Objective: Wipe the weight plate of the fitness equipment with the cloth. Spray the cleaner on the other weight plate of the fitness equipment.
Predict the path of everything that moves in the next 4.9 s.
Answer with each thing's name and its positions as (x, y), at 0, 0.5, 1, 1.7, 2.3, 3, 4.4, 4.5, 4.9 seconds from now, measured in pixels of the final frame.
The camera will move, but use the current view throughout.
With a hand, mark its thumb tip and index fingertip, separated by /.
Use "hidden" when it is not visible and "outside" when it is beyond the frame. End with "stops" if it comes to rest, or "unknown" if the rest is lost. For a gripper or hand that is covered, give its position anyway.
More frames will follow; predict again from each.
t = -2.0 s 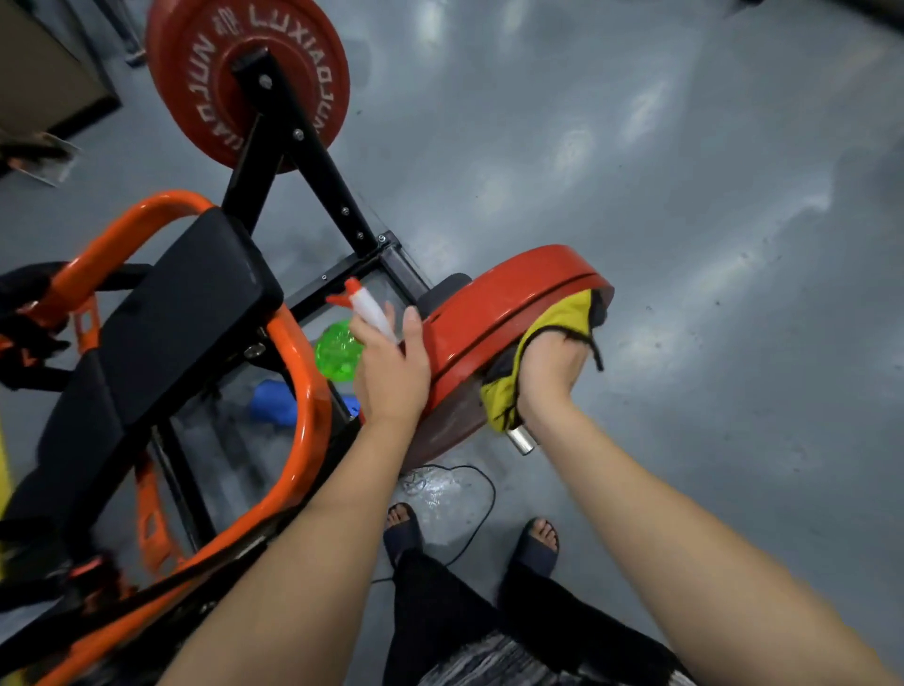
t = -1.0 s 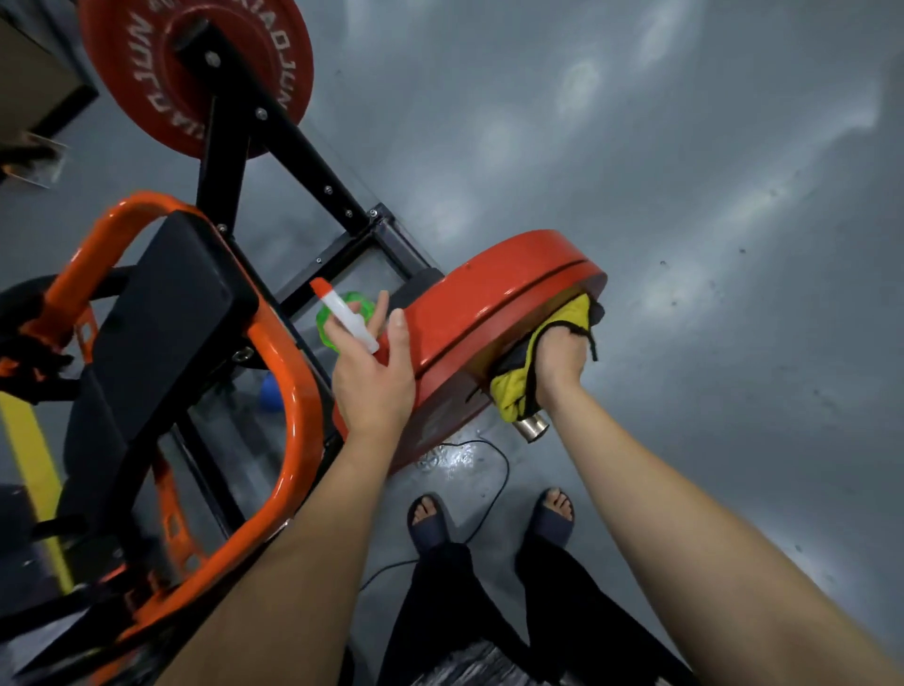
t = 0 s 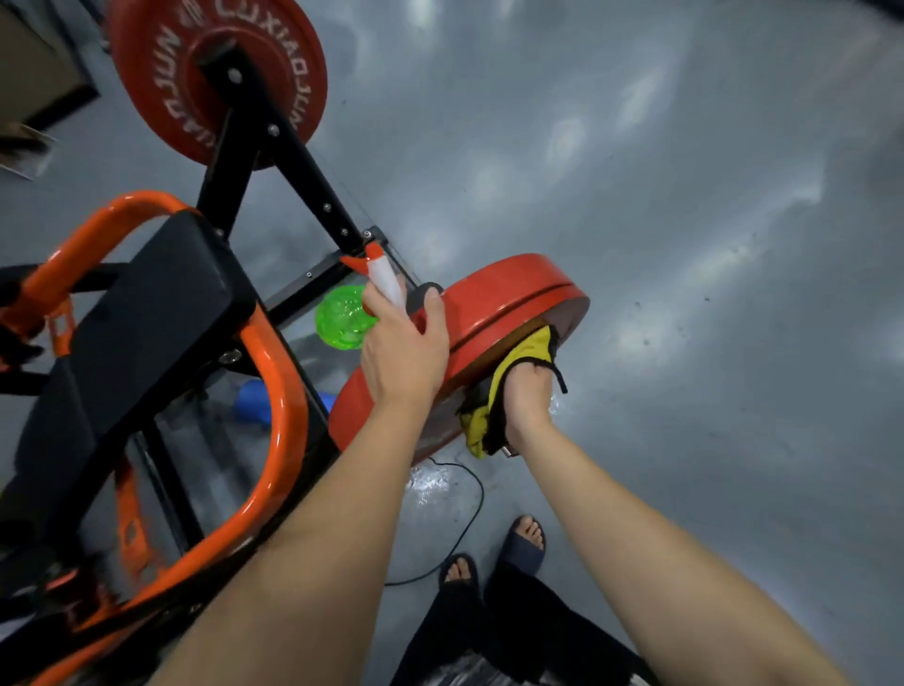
yellow and dark gray cloth: (506, 385) (525, 387) (526, 410) (522, 326) (703, 288) (573, 56) (512, 51) (497, 23) outside
green spray bottle: (355, 306) (360, 305) (314, 354) (314, 289) (568, 314) hidden (465, 114) (452, 103) (428, 95)
red weight plate: (469, 351) (464, 349) (462, 374) (494, 282) stops
left hand: (427, 288)/(374, 285) (427, 300)/(383, 290) (369, 340)/(338, 340) (393, 244)/(345, 260) (652, 185)/(520, 261) outside/(538, 0) (444, 16)/(431, 44) outside/(418, 21) outside
right hand: (522, 350)/(512, 358) (553, 333)/(523, 340) (528, 331)/(517, 353) (502, 161)/(483, 253) (655, 166)/(623, 233) outside (436, 131)/(453, 127) (426, 108)/(439, 107) (403, 44)/(452, 30)

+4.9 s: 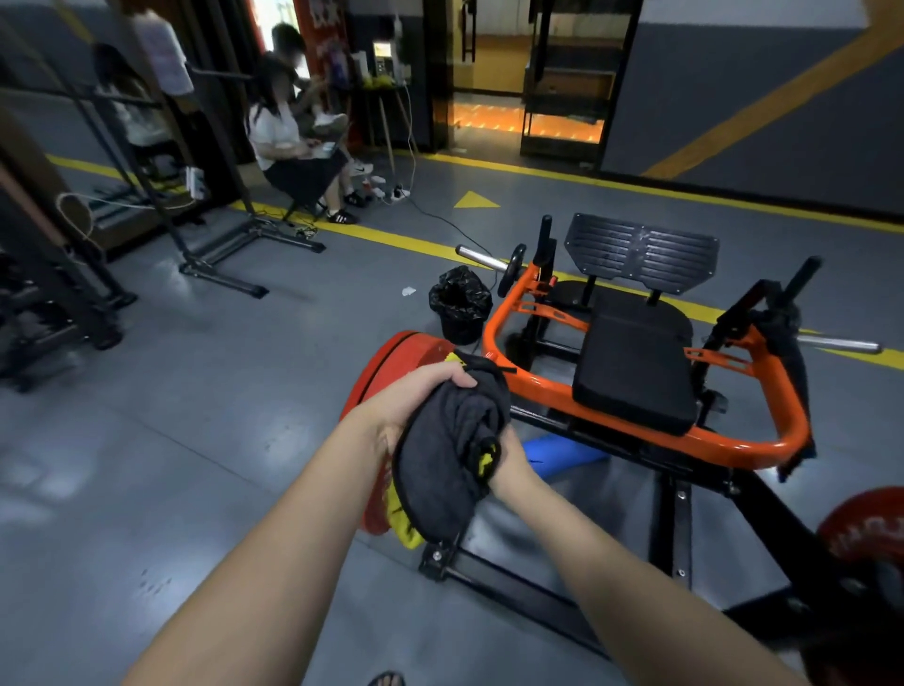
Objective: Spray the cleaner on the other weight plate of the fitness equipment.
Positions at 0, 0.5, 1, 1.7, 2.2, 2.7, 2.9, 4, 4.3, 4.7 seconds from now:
yellow and dark gray cloth: (446, 453) (405, 432) (392, 418) (388, 369) (391, 372) (391, 377) (390, 374) (395, 370) (398, 366) (407, 350)
green spray bottle: (474, 463) (520, 498) (482, 499) (459, 483) (448, 473) (444, 560) (451, 546) (464, 461) (471, 439) (486, 399)
left hand: (476, 390)/(492, 399) (416, 363)/(404, 379) (404, 373)/(369, 367) (385, 365)/(399, 337) (395, 369)/(387, 345) (394, 370)/(386, 347) (395, 370)/(386, 347) (396, 374)/(399, 352) (399, 371)/(399, 352) (412, 351)/(401, 339)
right hand: (466, 406)/(443, 439) (508, 429)/(525, 451) (473, 422)/(481, 436) (452, 435)/(442, 430) (443, 415)/(438, 426) (443, 489)/(435, 499) (445, 481)/(444, 493) (470, 422)/(472, 442) (471, 400)/(470, 420) (484, 367)/(486, 377)

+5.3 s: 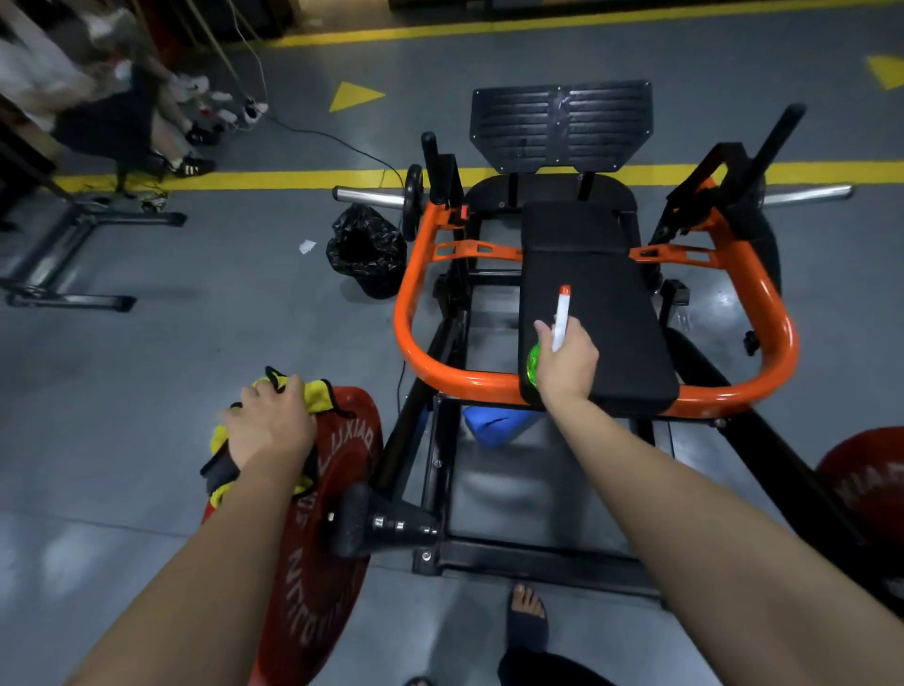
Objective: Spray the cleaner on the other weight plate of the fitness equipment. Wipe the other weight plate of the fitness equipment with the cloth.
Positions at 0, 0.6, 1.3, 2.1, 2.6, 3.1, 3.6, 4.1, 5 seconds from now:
yellow and dark gray cloth: (268, 429) (275, 425) (311, 418) (345, 461) (324, 480) (330, 497) (327, 495) (322, 486) (319, 490)
left hand: (297, 412)/(290, 398) (301, 408)/(291, 396) (304, 358)/(325, 356) (276, 442)/(265, 414) (279, 439)/(268, 412) (280, 463)/(256, 426) (280, 418)/(254, 412) (298, 413)/(297, 394) (316, 399)/(306, 387)
right hand: (543, 320)/(550, 336) (530, 341)/(586, 326) (288, 386)/(318, 383) (345, 399)/(358, 401) (324, 443)/(328, 437) (329, 440)/(337, 446) (321, 456)/(338, 441) (315, 458)/(330, 427) (315, 459)/(331, 445)

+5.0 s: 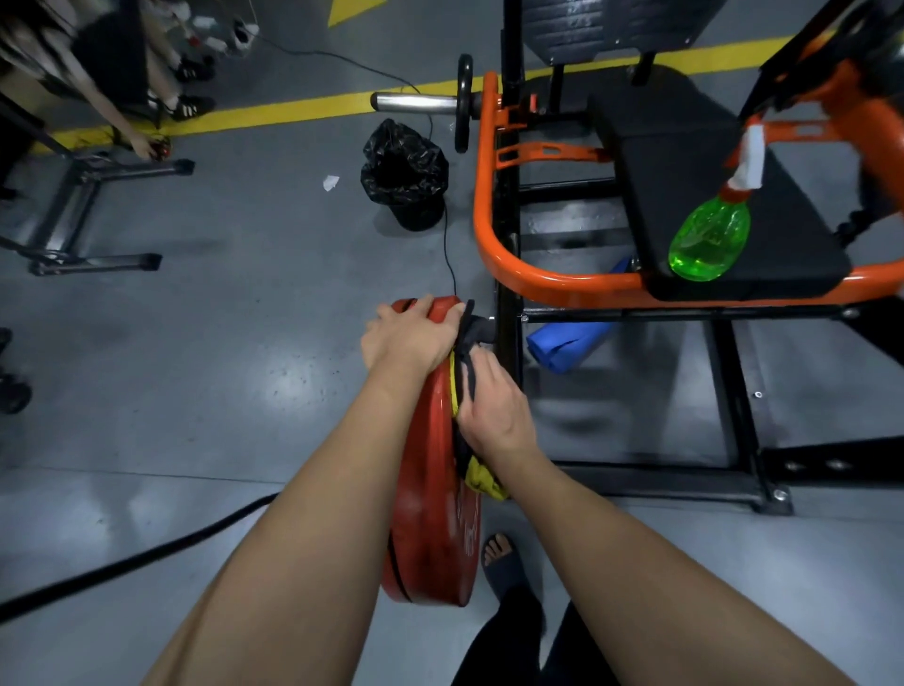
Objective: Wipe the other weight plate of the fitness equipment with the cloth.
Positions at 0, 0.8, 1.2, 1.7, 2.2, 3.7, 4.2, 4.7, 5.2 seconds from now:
yellow and dark gray cloth: (469, 402) (472, 410) (471, 412) (470, 412) (469, 407) (475, 379) (474, 374) (476, 382) (471, 386)
left hand: (452, 302)/(427, 296) (442, 334)/(420, 311) (446, 323)/(430, 303) (417, 376)/(380, 369) (442, 291)/(421, 295) (440, 324)/(410, 306) (427, 331)/(406, 313) (443, 344)/(407, 319) (433, 400)/(345, 368)
right hand: (467, 366)/(468, 355) (463, 369)/(466, 357) (467, 368)/(469, 353) (461, 369)/(463, 357) (465, 365)/(465, 358) (473, 307)/(467, 321) (474, 300)/(476, 312) (468, 392)/(497, 357) (465, 392)/(470, 373)

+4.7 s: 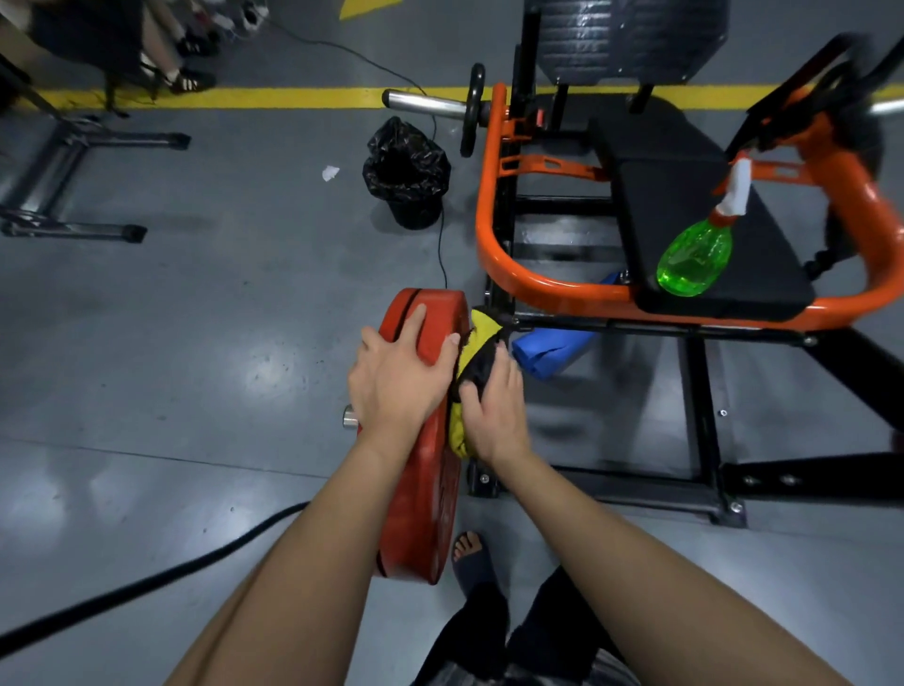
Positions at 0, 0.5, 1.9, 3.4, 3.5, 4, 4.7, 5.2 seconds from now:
yellow and dark gray cloth: (475, 371) (469, 374) (472, 366) (469, 377) (470, 377) (473, 372) (470, 426) (470, 417)
left hand: (450, 330)/(415, 304) (438, 380)/(354, 345) (444, 348)/(411, 311) (453, 309)/(438, 287) (455, 319)/(441, 290) (433, 326)/(426, 302) (445, 337)/(422, 309) (442, 371)/(423, 334)
right hand: (467, 378)/(495, 349) (465, 378)/(468, 362) (470, 341)/(470, 339) (468, 357)/(473, 353) (470, 359)/(473, 359) (465, 335)/(462, 336) (459, 388)/(462, 386) (462, 380)/(469, 380)

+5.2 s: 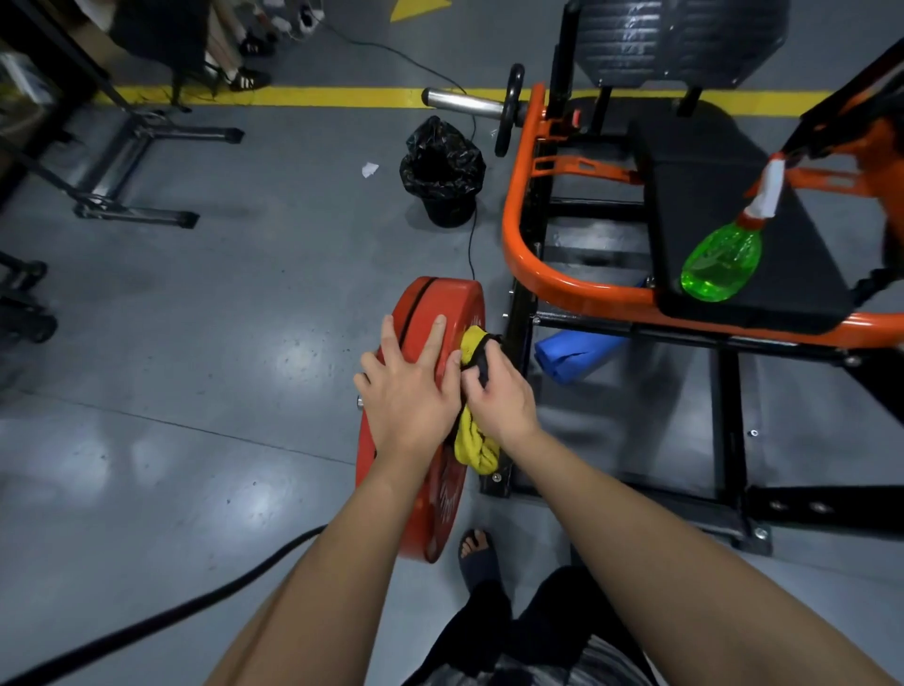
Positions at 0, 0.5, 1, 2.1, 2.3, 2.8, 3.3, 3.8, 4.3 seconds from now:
yellow and dark gray cloth: (475, 403) (470, 402) (471, 404) (481, 347) (475, 361) (475, 372) (474, 371) (477, 383) (473, 372)
red weight plate: (424, 421) (437, 423) (425, 418) (438, 408) (437, 409) (427, 412) (423, 411) (429, 397) (427, 404)
left hand: (450, 354)/(434, 318) (430, 260)/(385, 259) (468, 290)/(434, 272) (450, 299)/(425, 281) (446, 307)/(421, 287) (465, 317)/(416, 284) (446, 364)/(354, 318) (470, 294)/(420, 277) (464, 309)/(439, 277)
right hand: (469, 366)/(477, 367) (466, 364)/(477, 370) (469, 379)/(474, 376) (483, 302)/(483, 306) (480, 321)/(477, 326) (481, 331)/(482, 333) stops

